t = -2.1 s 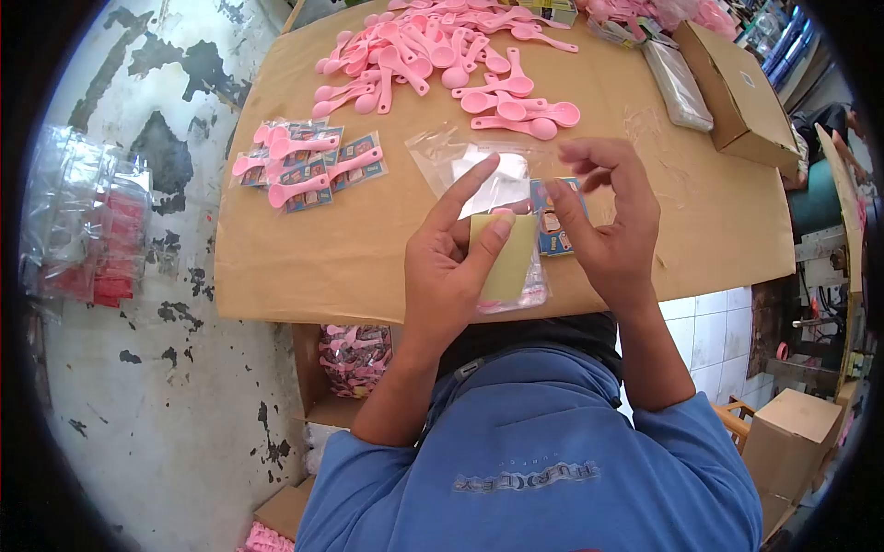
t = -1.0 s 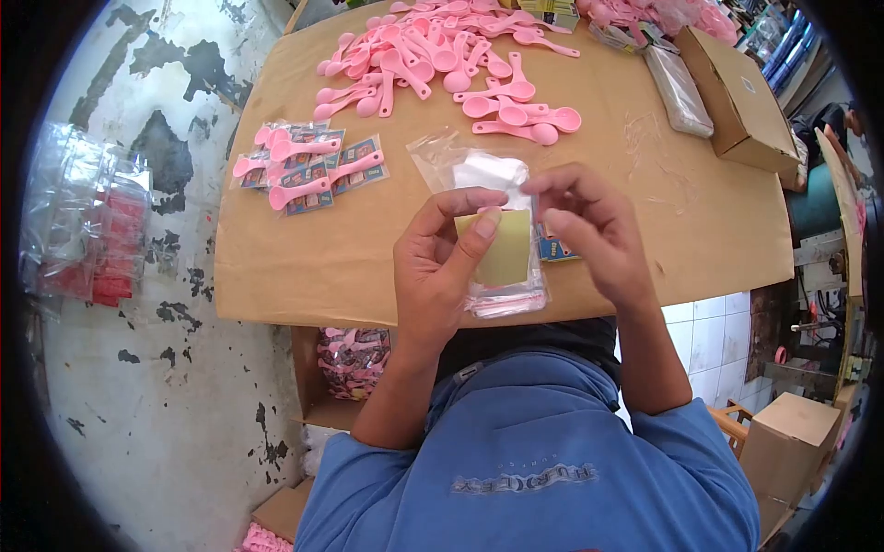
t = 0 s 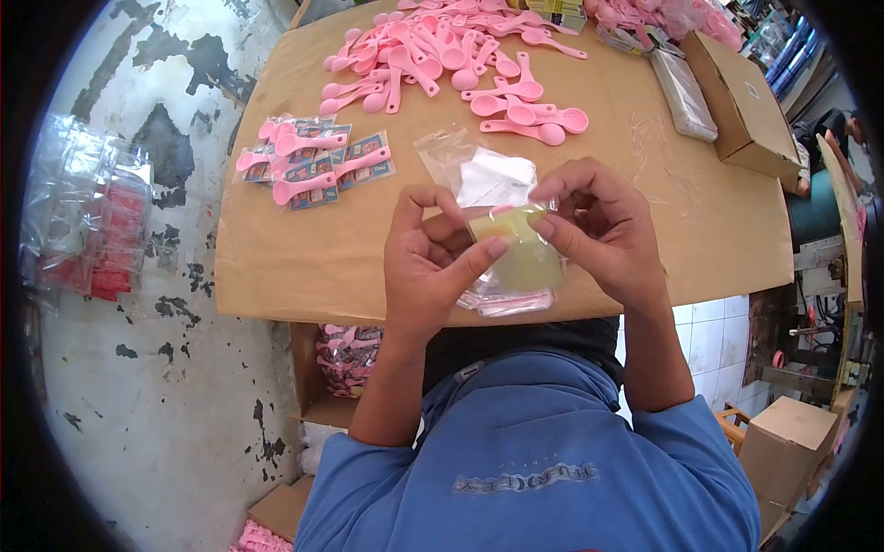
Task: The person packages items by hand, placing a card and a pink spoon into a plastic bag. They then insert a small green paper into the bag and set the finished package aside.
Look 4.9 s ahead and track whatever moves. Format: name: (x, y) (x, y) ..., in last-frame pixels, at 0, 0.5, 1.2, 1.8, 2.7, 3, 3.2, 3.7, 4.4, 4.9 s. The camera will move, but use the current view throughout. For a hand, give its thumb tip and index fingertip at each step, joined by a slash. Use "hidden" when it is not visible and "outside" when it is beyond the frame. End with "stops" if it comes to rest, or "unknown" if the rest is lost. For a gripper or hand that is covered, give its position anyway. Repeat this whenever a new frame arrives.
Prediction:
bagged pink spoon with green-backed card: (514, 248) (340, 161) stops
clear plastic bag: (443, 157) (443, 157) (432, 209) (454, 199) (468, 212) (483, 217) (487, 223) (504, 201) (484, 229) (468, 236)
blue picture card with green back: (569, 230) (569, 230) (604, 175) (507, 217) (533, 227) (548, 215) (528, 238) (508, 202) (488, 231) (465, 233)
left hand: (492, 237)/(488, 212) (336, 189)/(334, 155) (433, 214)/(420, 219) (478, 231)/(469, 190) (454, 202)/(456, 170) (471, 209)/(473, 179) (474, 209)/(478, 175) (508, 220)/(509, 194) (460, 198)/(425, 135) (449, 198)/(449, 154)
right hand: (542, 222)/(541, 196) (592, 183)/(606, 172) (614, 171)/(616, 182) (512, 203)/(506, 213) (545, 240)/(537, 231) (550, 227)/(541, 221) (534, 245)/(528, 240) (538, 223)/(544, 214) (506, 241)/(509, 235) (493, 247)/(520, 243)

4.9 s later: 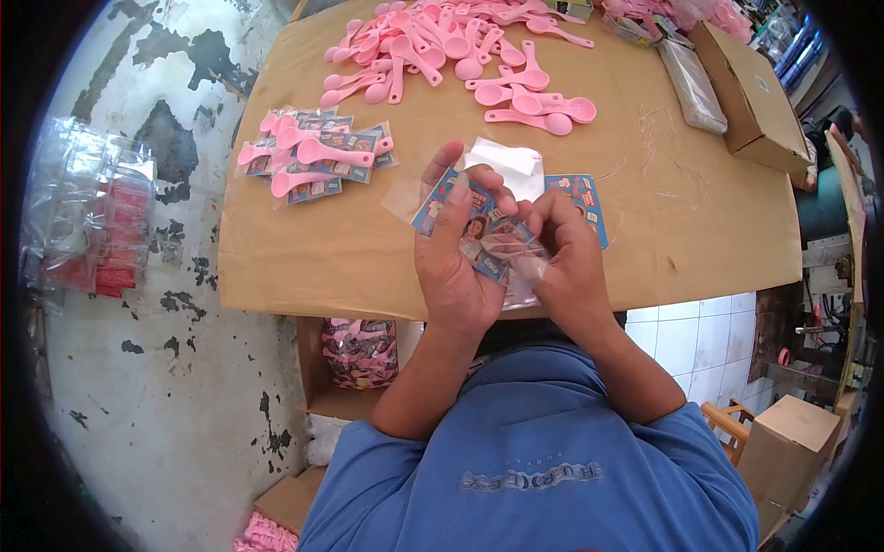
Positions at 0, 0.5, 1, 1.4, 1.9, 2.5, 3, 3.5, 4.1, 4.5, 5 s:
clear plastic bag: (470, 230) (402, 230) (407, 241) (403, 230) (370, 211) (447, 226) (479, 244) (529, 220) (525, 237) (533, 258) (514, 229)
blue picture card with green back: (467, 228) (404, 232) (408, 243) (404, 230) (372, 211) (446, 236) (477, 245) (532, 221) (526, 238) (534, 260) (515, 229)
pink plastic spoon: (514, 80) (514, 80) (474, 72) (514, 55) (527, 219) (429, 213) (460, 217) (527, 251) hidden hidden hidden
left hand: (451, 190)/(452, 144) (365, 189)/(375, 165) (371, 204)/(386, 176) (365, 197)/(377, 169) (307, 197)/(323, 156) (402, 194)/(429, 156) (458, 179)/(496, 147) (515, 201)/(503, 136) (523, 220)/(504, 144) (537, 240)/(518, 168) (506, 204)/(509, 177)
right hand: (498, 241)/(525, 237) (556, 107)/(555, 101) (486, 88)/(469, 74) (529, 60)/(520, 44) (588, 216)/(593, 210) (497, 258)/(530, 234) (545, 243)/(509, 221) (546, 218)/(554, 159) (548, 159)/(550, 129) (625, 113)/(630, 101) (554, 202)/(547, 189)

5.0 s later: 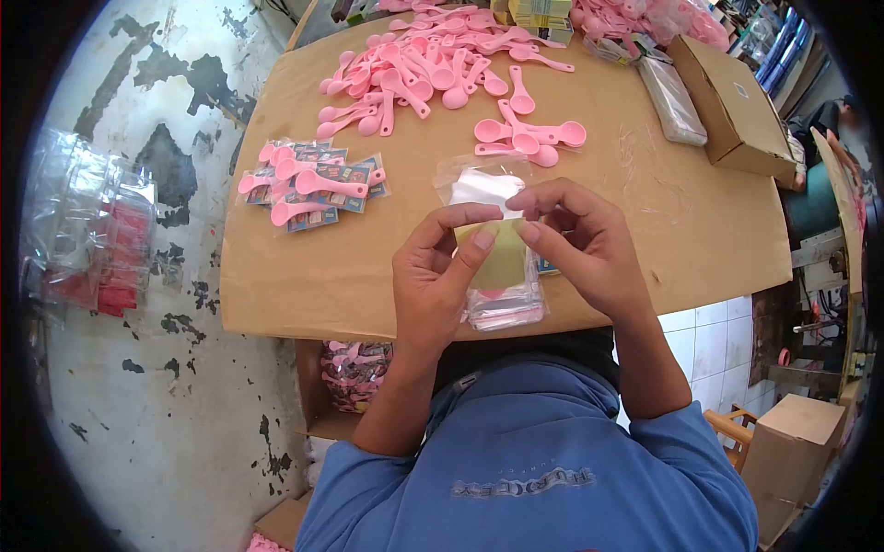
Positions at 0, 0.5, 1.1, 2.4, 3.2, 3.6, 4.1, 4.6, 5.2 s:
clear plastic bag: (495, 254) (505, 263) (495, 246) (314, 215) stops
blue picture card with green back: (495, 254) (505, 262) (495, 246) (319, 217) stops
clear plastic bag: hidden hidden hidden (460, 259) (453, 253) (439, 248) (429, 235) (405, 230) (416, 229)
blue picture card with green back: (553, 232) (553, 232) (553, 232) (553, 232) (553, 232) (553, 232) (565, 217) (508, 230) (520, 245)
left hand: (486, 232)/(489, 206) (457, 246)/(460, 238) (477, 253)/(472, 216) (453, 243)/(430, 236) (443, 236)/(424, 235) (424, 229)/(413, 225) (414, 219)/(417, 223) (388, 212)/(401, 201) (422, 210)/(423, 198)
right hand: (530, 227)/(525, 215) (538, 228)/(533, 229) (547, 229)/(546, 208) (548, 259)/(546, 248) (630, 214)/(632, 203) (667, 178)/(674, 173) (574, 233)/(599, 236) (529, 240)/(523, 236) (542, 249)/(536, 242)

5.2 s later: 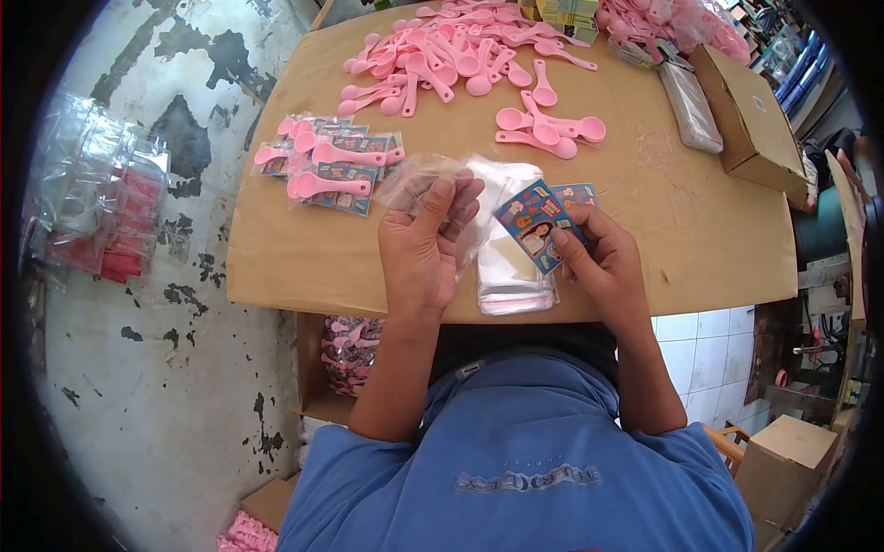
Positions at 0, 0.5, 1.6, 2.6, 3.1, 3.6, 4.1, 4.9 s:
clear plastic bag: (435, 204) (475, 208) (485, 234) (427, 235) (408, 228) (397, 217) (395, 226) (395, 201)
blue picture card with green back: (539, 226) (515, 236) (486, 232) (422, 229) (405, 224) (383, 212) (389, 223) (384, 200)
pink plastic spoon: (543, 86) (543, 86) (543, 86) (543, 86) (548, 94) (564, 137) (566, 138) (503, 242)
left hand: (442, 186)/(444, 175) (478, 192)/(477, 172) (438, 192)/(414, 142) (384, 193)/(395, 166) (361, 196)/(376, 171) (332, 186)/(347, 158) (335, 201)/(348, 167) (322, 176)/(342, 137)
right hand: (558, 235)/(552, 228) (542, 237)/(539, 234) (499, 240)/(511, 238) (584, 65)/(576, 61) (571, 94)/(558, 82) (570, 128)/(570, 123) (569, 137)/(571, 115) (540, 267)/(522, 251)

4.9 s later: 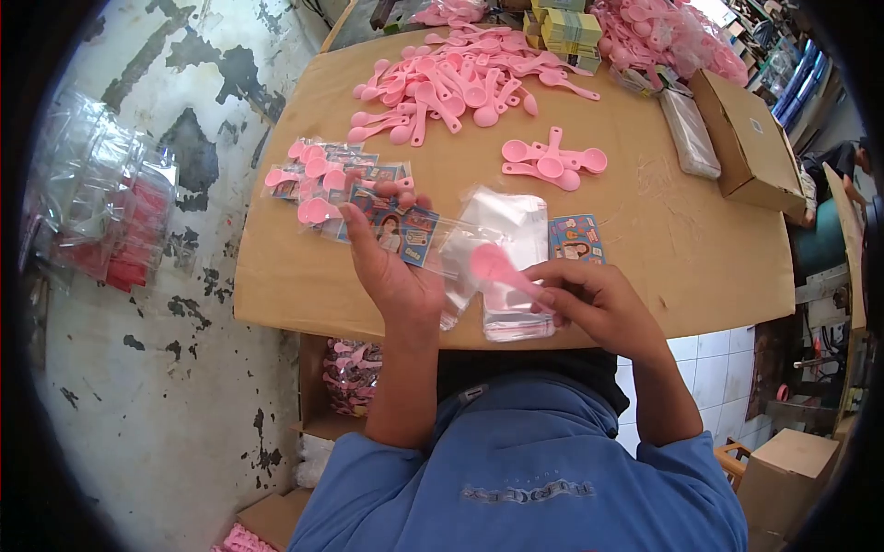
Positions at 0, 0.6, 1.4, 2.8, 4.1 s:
clear plastic bag: (407, 235) (489, 262) (543, 310) (579, 316) (545, 264)
blue picture card with green back: (395, 230) (476, 256) (534, 287) (578, 320) (547, 265)
pink plastic spoon: (508, 273) (452, 243) (504, 262) (569, 323) (538, 247)
left hand: (339, 208)/(357, 170) (425, 225)/(449, 190) (496, 232)/(534, 208) (567, 294)/(555, 223) (496, 252)/(499, 244)
right hand: (543, 297)/(527, 282) (516, 286)/(534, 258) (539, 300)/(511, 292) (590, 231)/(595, 219) (578, 247)/(570, 249)

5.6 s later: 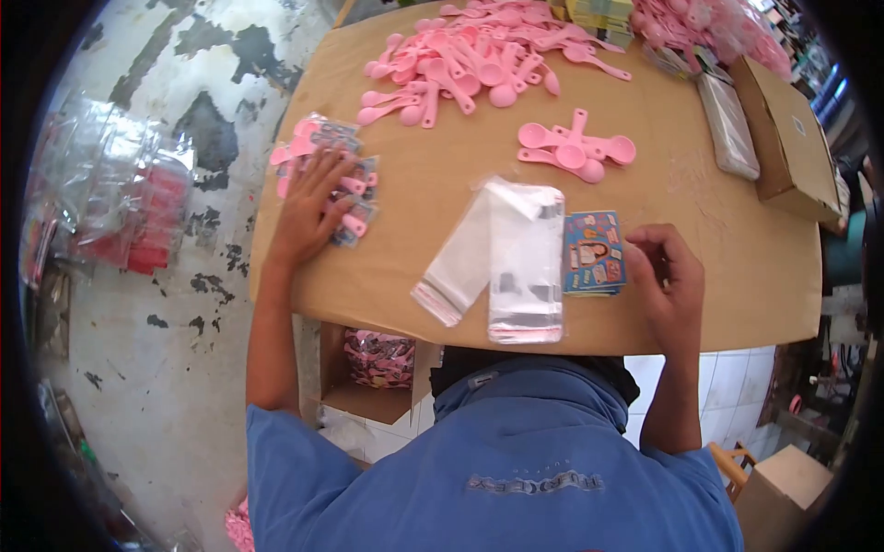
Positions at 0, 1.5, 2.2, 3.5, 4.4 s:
clear plastic bag: (459, 262) (456, 231) (512, 258) (522, 225) (497, 255)
blue picture card with green back: (593, 250) (586, 228) (557, 218) (524, 217) (491, 242)
left hand: (347, 197)/(352, 158) (449, 204)/(451, 180) (515, 229)/(522, 199) (523, 221)/(528, 188) (492, 223)/(489, 170)
right hand: (629, 254)/(635, 247) (601, 251)/(595, 246) (574, 248)/(568, 242) (561, 248)/(569, 233) (529, 262)/(553, 247)

